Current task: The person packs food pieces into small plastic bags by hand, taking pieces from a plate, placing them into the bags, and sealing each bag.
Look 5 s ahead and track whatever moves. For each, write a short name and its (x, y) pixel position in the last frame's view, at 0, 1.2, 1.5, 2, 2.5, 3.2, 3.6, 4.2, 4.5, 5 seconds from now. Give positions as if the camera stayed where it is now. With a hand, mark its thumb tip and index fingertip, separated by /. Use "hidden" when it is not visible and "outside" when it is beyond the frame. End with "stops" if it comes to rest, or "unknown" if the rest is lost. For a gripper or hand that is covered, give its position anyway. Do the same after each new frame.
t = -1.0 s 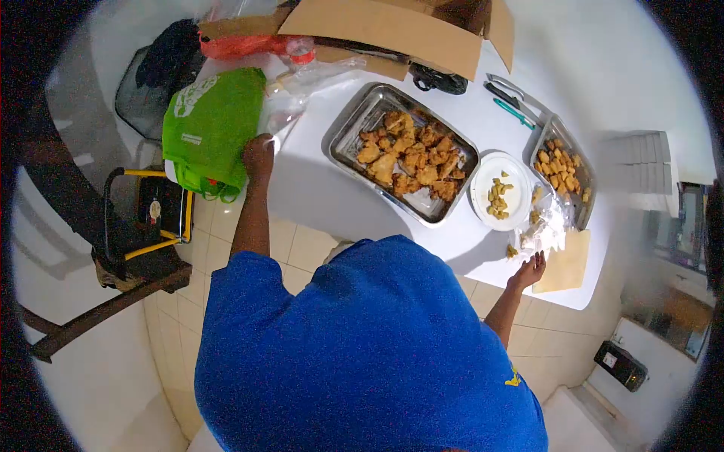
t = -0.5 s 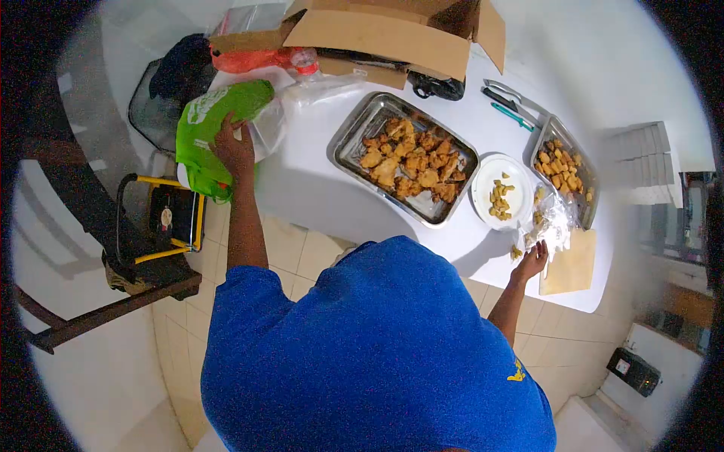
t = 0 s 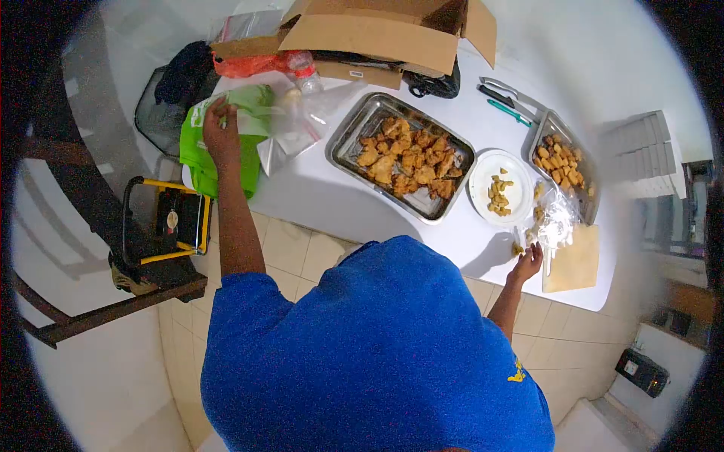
small clear plastic bag: hidden hidden (320, 178) (501, 242) (529, 278) (516, 284) (491, 289) (442, 280) (450, 273) (462, 262)
left hand: (234, 106)/(223, 96) (325, 182)/(323, 178) (328, 185)/(316, 181) (495, 247)/(490, 244) (531, 275)/(525, 272) (523, 277)/(514, 281) (498, 282)/(484, 279) (443, 272)/(441, 265) (440, 265)/(448, 259) (445, 256)/(442, 249)
right hand: (529, 249)/(537, 243) (504, 232)/(505, 227) (489, 227)/(487, 220) (511, 264)/(510, 251) (531, 295)/(531, 272) (525, 295)/(528, 272) (508, 282)/(490, 279) (456, 285)/(453, 270) (448, 273)/(459, 244) (471, 252)/(482, 251)

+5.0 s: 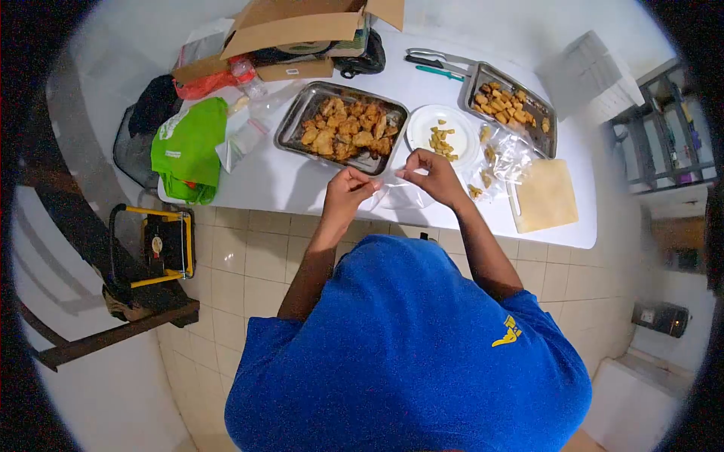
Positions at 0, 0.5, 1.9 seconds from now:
small clear plastic bag: (394, 188) (379, 177) (364, 195)
left hand: (374, 184)/(370, 179) (365, 177)/(367, 179) (345, 183)/(335, 178)
right hand: (401, 176)/(412, 174) (397, 166)/(397, 147) (397, 191)/(397, 188)

